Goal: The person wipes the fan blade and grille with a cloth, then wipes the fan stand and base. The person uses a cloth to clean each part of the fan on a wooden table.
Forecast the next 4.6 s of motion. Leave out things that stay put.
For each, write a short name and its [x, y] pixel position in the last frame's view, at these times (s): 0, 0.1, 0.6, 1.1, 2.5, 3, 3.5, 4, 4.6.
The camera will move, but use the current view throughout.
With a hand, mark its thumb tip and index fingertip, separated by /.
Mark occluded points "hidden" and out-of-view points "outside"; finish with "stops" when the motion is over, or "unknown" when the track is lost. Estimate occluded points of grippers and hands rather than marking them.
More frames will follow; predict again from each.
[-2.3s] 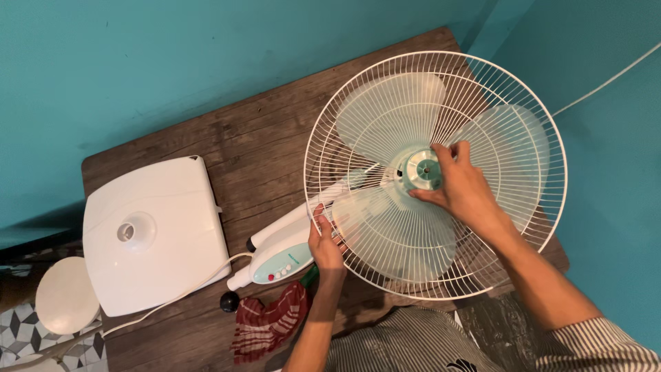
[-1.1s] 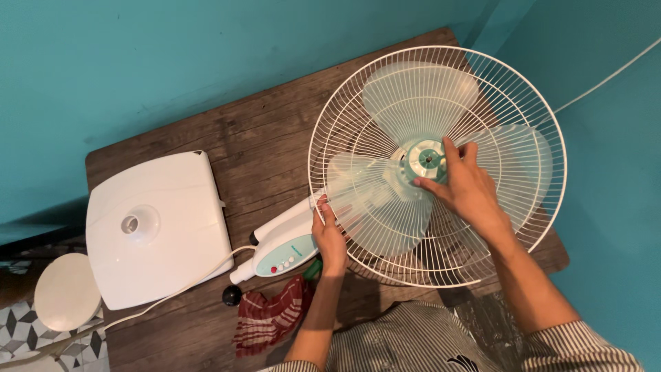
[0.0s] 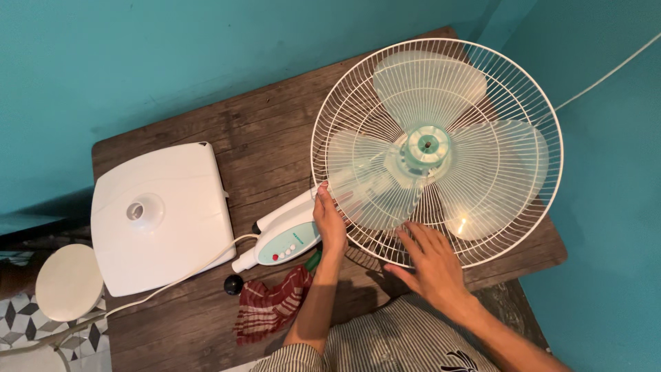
black blade locking cap: [233, 284] [233, 284] [233, 284] [233, 284] [239, 279] [247, 248] [370, 185] [435, 149] [431, 151]
left hand: [319, 190]/[329, 181] [321, 190]/[329, 181] [328, 188]/[330, 180] [314, 230]/[309, 220] [253, 277]/[236, 275] [263, 248]/[242, 239] [381, 198]/[364, 168] [437, 162]/[431, 134] [439, 167]/[423, 133]
right hand: [391, 266]/[402, 231] [400, 268]/[393, 230] [414, 269]/[385, 228] [408, 261]/[386, 230] [411, 265]/[386, 236] [406, 267]/[386, 236] [401, 267]/[377, 238] [399, 271]/[377, 242] [403, 272]/[378, 243]

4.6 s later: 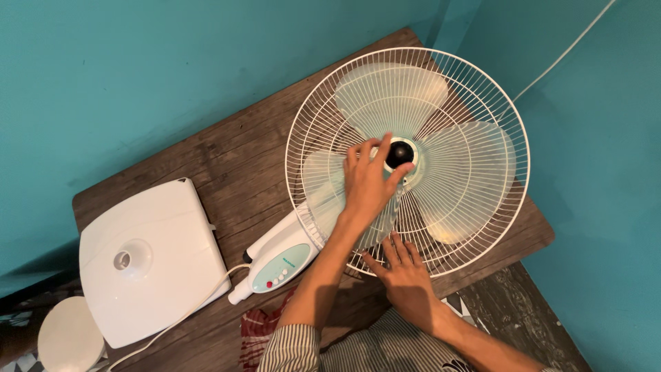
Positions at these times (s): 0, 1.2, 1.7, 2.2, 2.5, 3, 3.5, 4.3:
left hand: [410, 169]/[390, 138] [306, 215]/[297, 205] stops
right hand: [395, 277]/[366, 251] [388, 282]/[383, 257] [408, 172]/[391, 153] [408, 163]/[392, 152] [403, 168]/[396, 152] [396, 176]/[406, 152] [404, 172]/[395, 149] [400, 175]/[410, 153]

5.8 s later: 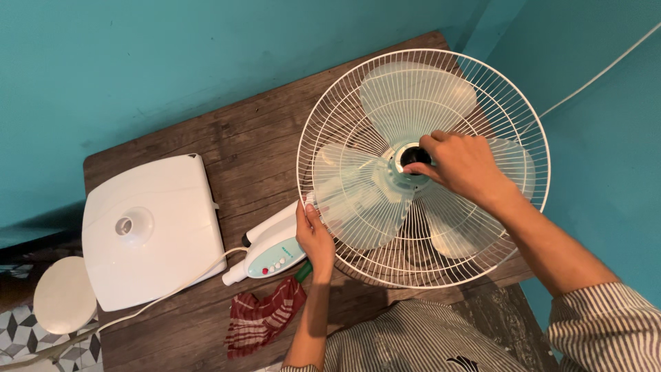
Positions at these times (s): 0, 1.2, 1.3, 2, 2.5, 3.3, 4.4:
right hand: [408, 173]/[429, 150] [413, 170]/[427, 148] [417, 169]/[419, 146] [415, 172]/[419, 150] [416, 173]/[413, 150] [424, 171]/[406, 146] [421, 175]/[408, 150]

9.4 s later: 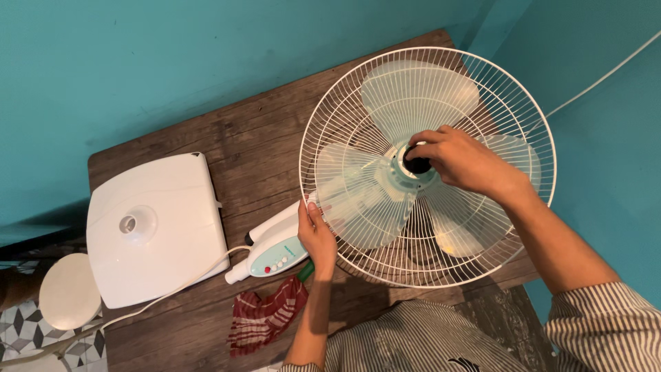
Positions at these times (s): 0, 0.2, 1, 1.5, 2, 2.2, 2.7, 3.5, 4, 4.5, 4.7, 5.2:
right hand: [432, 169]/[409, 154] [421, 167]/[415, 147] [422, 169]/[411, 147] [429, 172]/[409, 153] [419, 167]/[416, 141] [420, 169]/[418, 148] [426, 166]/[412, 146] [426, 173]/[410, 151] [415, 172]/[418, 142] [424, 174]/[411, 150] [428, 174]/[409, 152] [415, 172]/[420, 146]

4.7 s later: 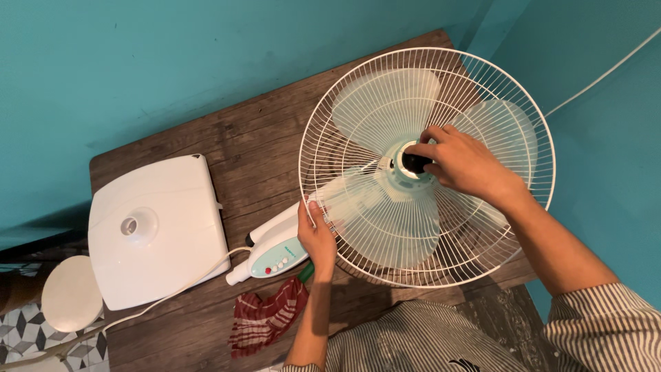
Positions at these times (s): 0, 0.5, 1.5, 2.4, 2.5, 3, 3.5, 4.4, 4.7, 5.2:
left hand: [314, 204]/[307, 194] [316, 203]/[308, 193] [316, 203]/[307, 192] [348, 206]/[341, 212] [345, 205]/[340, 212] [331, 202]/[334, 218] stops
right hand: [428, 175]/[409, 153] [414, 173]/[420, 147] [414, 176]/[421, 144] [406, 168]/[427, 145] [405, 166]/[427, 145] [404, 168]/[424, 146] [408, 171]/[418, 149] [416, 177]/[412, 149] [407, 173]/[424, 146] [405, 167]/[421, 151]

